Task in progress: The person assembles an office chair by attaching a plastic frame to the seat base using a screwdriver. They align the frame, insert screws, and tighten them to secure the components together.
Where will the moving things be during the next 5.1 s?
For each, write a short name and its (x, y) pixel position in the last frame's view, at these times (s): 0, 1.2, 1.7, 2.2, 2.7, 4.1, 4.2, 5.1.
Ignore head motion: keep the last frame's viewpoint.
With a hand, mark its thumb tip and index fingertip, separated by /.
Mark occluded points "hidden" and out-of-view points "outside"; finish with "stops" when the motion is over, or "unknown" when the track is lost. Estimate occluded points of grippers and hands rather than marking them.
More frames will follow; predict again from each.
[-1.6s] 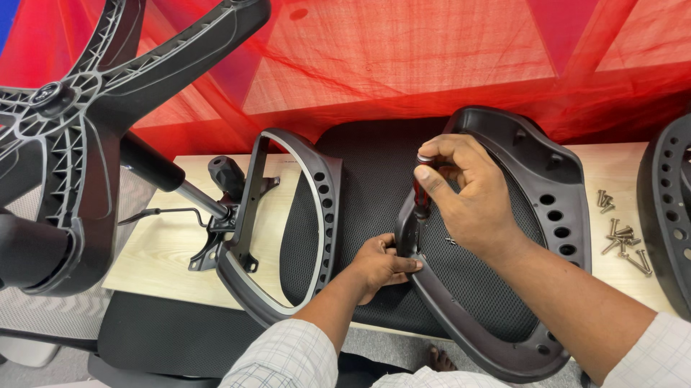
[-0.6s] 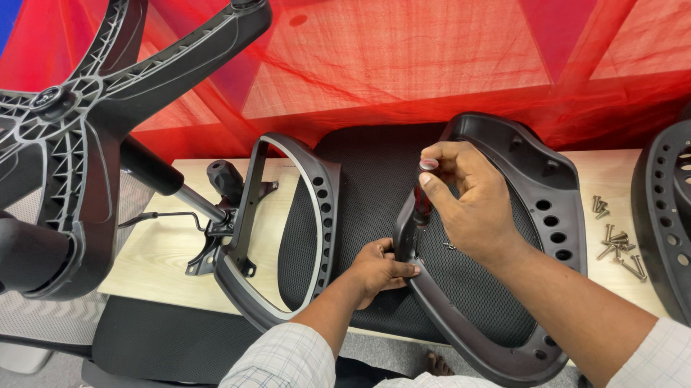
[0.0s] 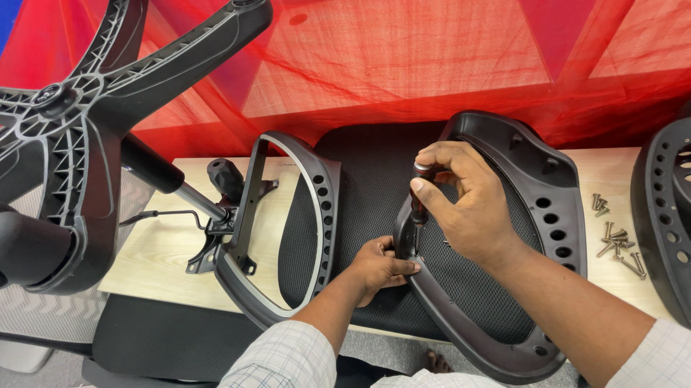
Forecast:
right hand: (419, 184)/(418, 163) (421, 186)/(416, 166) (418, 185)/(420, 170) (419, 180)/(423, 162) (420, 177)/(421, 165) (415, 172)/(414, 164) stops

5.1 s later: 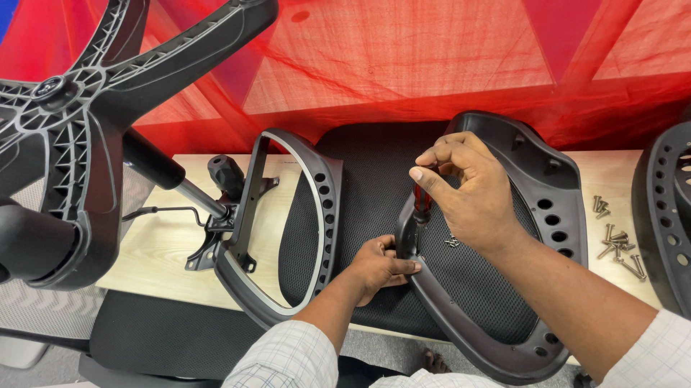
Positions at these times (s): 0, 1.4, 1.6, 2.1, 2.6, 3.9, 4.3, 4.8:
red and black screwdriver: (422, 209) (417, 203) (418, 203) (417, 204) (419, 200) (480, 179) (510, 181) (531, 198)
black plastic armrest frame: (555, 220) (555, 211) (556, 211) (550, 213) (547, 215) (579, 241) (585, 251) (585, 251)
left hand: (418, 267)/(411, 247) (417, 266)/(410, 248) (417, 266)/(411, 248) (415, 264)/(409, 248) (415, 262)/(408, 245) (444, 243)/(439, 226) (442, 243)/(443, 222) (447, 257)/(444, 237)
right hand: (415, 172)/(418, 165) (417, 167)/(409, 158) (409, 172)/(411, 163) (415, 173)/(416, 163) (420, 160)/(415, 145) (506, 146)/(519, 124) (543, 150)/(563, 131) (562, 166)/(580, 149)

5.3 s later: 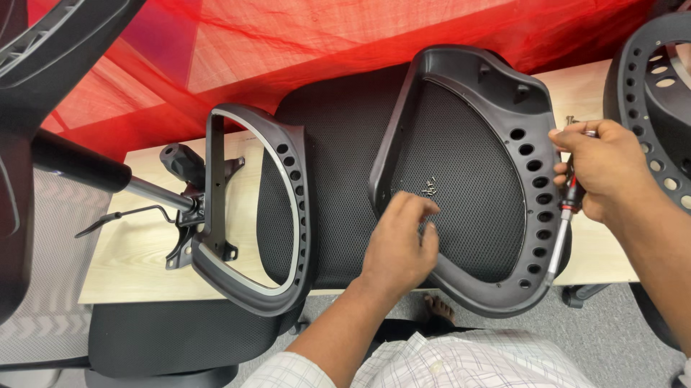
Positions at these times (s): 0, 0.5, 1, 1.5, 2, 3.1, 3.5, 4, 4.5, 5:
red and black screwdriver: (570, 203) (626, 233) (587, 248) (567, 215) (470, 191) (489, 254) (494, 239) (501, 209) (532, 222) (518, 216)
black plastic armrest frame: (538, 181) (551, 165) (535, 165) (527, 131) (264, 145) (331, 169) (318, 165) (316, 169) (316, 163) (323, 160)
curved silver trim strip: hidden hidden hidden hidden (376, 22) (371, 170) (352, 177) (339, 190) (340, 187) (345, 185)
left hand: (431, 227)/(431, 208) (546, 265)/(516, 257) (560, 259)/(491, 255) (530, 266)/(474, 206) (371, 155)/(383, 128) (379, 224)/(352, 209) (414, 227)/(405, 198) (457, 246)/(441, 221) (450, 240)/(435, 232) (394, 259)/(396, 250)
right hand: (556, 132)/(564, 135) (556, 167)/(562, 179) (534, 176)/(535, 187) (543, 116)/(542, 135) (388, 100)/(377, 89) (419, 246)/(430, 235) (432, 232)/(445, 227) (452, 211)/(464, 202) (439, 199)/(461, 209) (433, 189)/(445, 187)

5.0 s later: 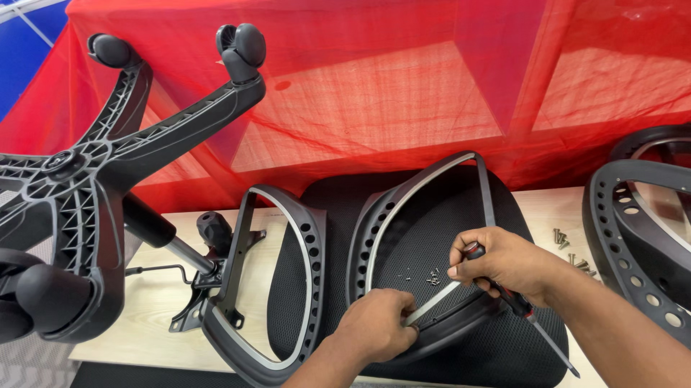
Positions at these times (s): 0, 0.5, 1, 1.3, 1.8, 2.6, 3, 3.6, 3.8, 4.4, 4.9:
red and black screwdriver: (520, 306) (487, 294) (444, 305) (449, 305) (480, 312) (552, 331) (545, 332) (527, 335) (527, 334) (517, 326) (518, 322)
curved silver trim strip: (370, 259) (366, 263) (364, 256) (366, 257) (357, 250) (365, 240) (368, 257) (357, 255) (356, 257) stops
left hand: (409, 334)/(409, 325) (412, 343)/(398, 336) (379, 285)/(367, 263) (371, 270)/(376, 266) (360, 270)/(368, 259) (374, 276)/(364, 264) (372, 287)/(357, 269) (355, 285)/(346, 273) (357, 287)/(346, 273) (421, 306)/(419, 296) (443, 313)/(442, 295)
right hand: (448, 273)/(458, 272) (445, 305)/(452, 294) (405, 323)/(417, 327) (405, 324)/(421, 328) (417, 316)/(426, 317) (478, 280)/(480, 285) (482, 275)/(484, 281) (464, 280)/(466, 286) (464, 279)/(466, 286) (463, 280)/(468, 285) (469, 280)/(473, 282)

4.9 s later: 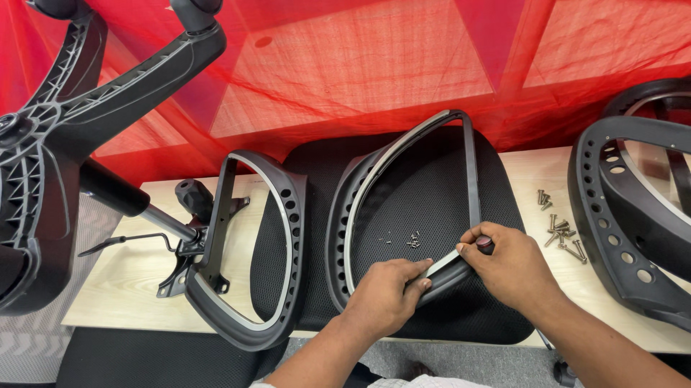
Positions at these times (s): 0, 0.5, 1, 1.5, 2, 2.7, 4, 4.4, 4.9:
red and black screwdriver: (510, 288) (502, 267) (499, 264) (505, 264) (525, 279) (529, 286) (537, 284) (530, 279) (505, 207)
curved silver trim strip: (350, 228) (352, 229) (352, 233) (354, 232) (358, 227) (358, 220) (363, 219) (364, 206) (375, 194)
left hand: (432, 280)/(433, 262) (432, 278)/(436, 266) (432, 281)/(439, 276) (418, 293)/(416, 295) (408, 299)/(411, 292) (407, 304)/(370, 240) (401, 292)/(360, 224) (379, 241)/(363, 210) (376, 224)/(372, 217)
right hand: (461, 247)/(466, 249) (460, 253)/(466, 250) (460, 255)/(464, 257) (456, 256)/(466, 260) (459, 255)/(470, 268) (456, 253)/(469, 265) (461, 254)/(474, 266) (459, 251)/(472, 263) (467, 207)/(469, 195)

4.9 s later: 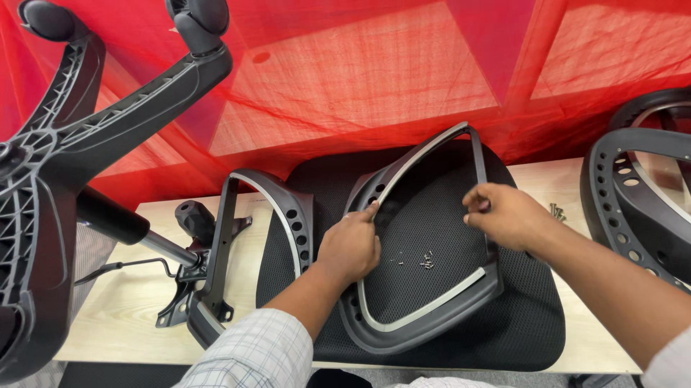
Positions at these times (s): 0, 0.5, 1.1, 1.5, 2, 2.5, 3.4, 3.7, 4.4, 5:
red and black screwdriver: (505, 220) (500, 212) (494, 205) (491, 200) hidden hidden hidden hidden hidden hidden
curved silver trim strip: (374, 209) (372, 214) (376, 217) (374, 218) (375, 215) (374, 214) (375, 215) (370, 220) stops
left hand: (375, 241)/(371, 233) (369, 249)/(369, 221) (371, 252)/(372, 223) (369, 250)/(371, 220) (371, 251)/(372, 218) (371, 250)/(371, 215) (371, 254)/(370, 213) (377, 310)/(367, 219) (363, 325)/(370, 220) (362, 326)/(369, 220)
right hand: (467, 221)/(468, 207) (448, 172)/(430, 140) (458, 169)/(442, 139) (456, 169)/(451, 136) (474, 150)/(453, 129) (478, 165)/(462, 125) (482, 163)/(464, 125) (479, 164)/(467, 121) (480, 166)/(473, 120) (478, 167)/(473, 123)

